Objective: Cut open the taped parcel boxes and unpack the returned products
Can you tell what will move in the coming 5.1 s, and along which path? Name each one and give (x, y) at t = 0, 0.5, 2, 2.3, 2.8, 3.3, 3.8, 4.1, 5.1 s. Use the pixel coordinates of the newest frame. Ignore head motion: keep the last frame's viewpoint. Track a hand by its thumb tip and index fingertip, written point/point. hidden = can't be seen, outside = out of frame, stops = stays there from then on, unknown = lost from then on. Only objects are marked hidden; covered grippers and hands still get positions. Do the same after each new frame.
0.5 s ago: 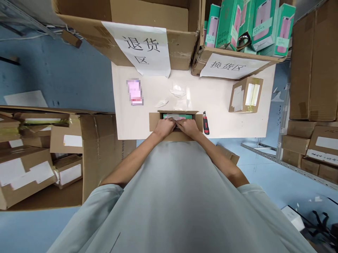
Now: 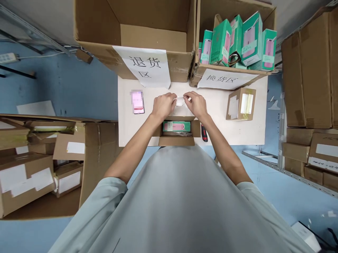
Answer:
green and pink product box: (177, 126) (179, 127) (181, 115) (183, 107) (183, 103) (181, 104) (180, 107) (182, 103) (179, 107)
left hand: (175, 100)/(175, 98) (170, 131)/(171, 127) (174, 132)/(169, 120) (176, 127)/(172, 115) (176, 127)/(168, 110) (178, 125)/(172, 113) (179, 127)/(172, 112) (180, 122)/(171, 110) (180, 126)/(169, 109)
right hand: (185, 97)/(182, 97) (188, 133)/(186, 121) (179, 126)/(198, 101) (186, 103)/(197, 82) (190, 96)/(197, 70) (184, 99)/(197, 76) (179, 101)/(191, 79) (181, 92)/(200, 69) (179, 86)/(186, 62)

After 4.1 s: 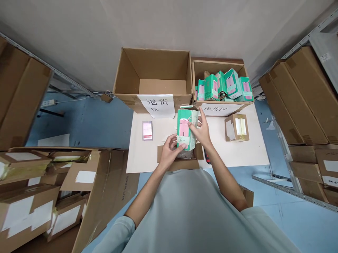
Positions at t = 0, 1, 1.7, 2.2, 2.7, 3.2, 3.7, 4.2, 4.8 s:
green and pink product box: (186, 129) (184, 132) (185, 133) (186, 133) (187, 134) (190, 132) (204, 127) (204, 80) (200, 83)
left hand: (185, 144)/(178, 135) (185, 147)/(176, 134) (178, 148)/(175, 140) (186, 151)/(176, 140) (180, 151)/(178, 142) (190, 151)/(180, 139) (199, 139)/(193, 132) (209, 87)/(200, 86) (177, 127)/(173, 127)
right hand: (186, 121)/(198, 105) (184, 117)/(188, 101) (188, 116)/(187, 113) (185, 118)/(187, 113) (191, 118)/(188, 115) (194, 119)/(194, 114) (214, 110)/(210, 103) (212, 94)/(208, 90) (201, 126)/(200, 126)

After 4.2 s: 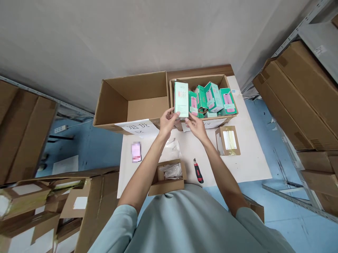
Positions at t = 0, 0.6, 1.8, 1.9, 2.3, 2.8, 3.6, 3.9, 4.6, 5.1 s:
crumpled white packing paper: (172, 145) (172, 145) (172, 147) (172, 148) (169, 149) (167, 176) stops
clear plastic strip: hidden (175, 143) (175, 143) (175, 143) (175, 143) (175, 143) (175, 143) (175, 143) (177, 149) (170, 162)
left hand: (180, 111)/(175, 108) (159, 151)/(156, 150) (167, 149)/(172, 143) (169, 153)/(172, 146) (165, 150)/(169, 149) (158, 186)/(165, 180) (152, 161)/(155, 157) (167, 150)/(168, 146) (171, 147)/(173, 146) (150, 172)/(155, 170)
right hand: (184, 118)/(184, 111) (185, 145)/(186, 144) (173, 150)/(173, 144) (173, 149)/(172, 147) (171, 151)/(168, 149) (171, 184)/(168, 182) (181, 156)/(180, 154) (180, 163)/(176, 156) (184, 156)/(184, 157) (177, 169)/(180, 169)

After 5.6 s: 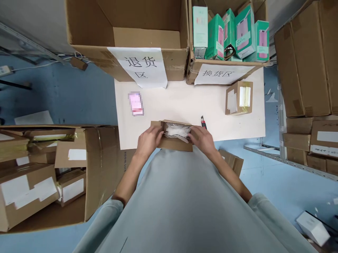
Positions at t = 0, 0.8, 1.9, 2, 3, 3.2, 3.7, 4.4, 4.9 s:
small cardboard box with open flaps: (176, 135) (177, 136) (215, 155) stops
yellow-taped parcel with white labels: (239, 98) (239, 98) (239, 98) (239, 98) (232, 101) (204, 102) (169, 131) (177, 131) (176, 131)
left hand: (162, 132)/(162, 129) (166, 134)/(164, 126) (239, 155)/(239, 151) (238, 148)/(237, 145) (188, 130)/(186, 124) (169, 127)/(168, 121) (160, 139)/(157, 125) (161, 134)/(162, 133) (160, 138)/(161, 135)
right hand: (189, 133)/(189, 128) (190, 142)/(194, 136) (244, 173)/(243, 172) (247, 161)/(246, 159) (226, 110)/(237, 105) (206, 119)/(215, 107) (185, 139)/(180, 123) (191, 129)/(189, 127) (193, 136)/(191, 135)

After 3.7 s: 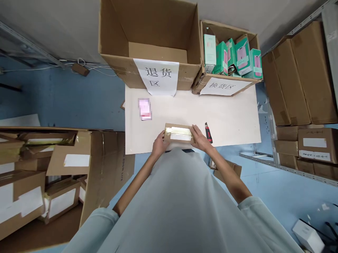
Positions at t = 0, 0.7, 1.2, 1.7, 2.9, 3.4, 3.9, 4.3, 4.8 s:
yellow-taped parcel with white labels: (178, 135) (185, 134) (184, 135) (185, 131) (197, 130) (186, 130) (173, 130) (176, 129) (186, 135)
left hand: (168, 142)/(165, 130) (171, 137)/(171, 137) (169, 142)/(169, 140) (169, 135)/(169, 131) (197, 139)/(200, 135) (171, 133)/(171, 134) (154, 134)/(154, 136) (159, 133)/(157, 136) (174, 142)/(172, 143)
right hand: (192, 142)/(189, 128) (199, 133)/(196, 131) (199, 140)/(196, 139) (201, 131)/(199, 130) (212, 128)/(210, 131) (199, 129)/(200, 132) (174, 132)/(176, 135) (183, 129)/(183, 131) (201, 137)/(201, 138)

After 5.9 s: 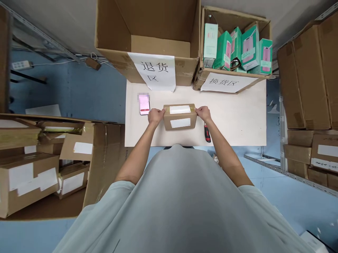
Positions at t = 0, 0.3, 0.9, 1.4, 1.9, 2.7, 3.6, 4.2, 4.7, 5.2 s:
yellow-taped parcel with white labels: (180, 116) (180, 126) (183, 129) (183, 127) (180, 126) stops
red and black utility knife: (207, 133) (207, 133) (215, 124) (207, 123) (177, 121) (128, 115) (124, 116) (165, 119) (224, 116) (229, 121)
left hand: (167, 109)/(163, 116) (167, 125)/(166, 127) (171, 129)/(168, 129) (168, 129)/(166, 125) (166, 128)/(167, 123) (167, 130)/(169, 124) (168, 129)/(169, 123) (168, 129)/(169, 123) (169, 128)/(167, 122) (168, 127)/(165, 123)
right hand: (194, 110)/(196, 113) (196, 125)/(195, 126) (205, 130)/(206, 130) (205, 129)/(204, 131) (200, 126)/(200, 129) (174, 128)/(178, 127) (175, 127)/(177, 125) (194, 127)/(192, 127) (210, 129)/(206, 128) (201, 130)/(197, 130)

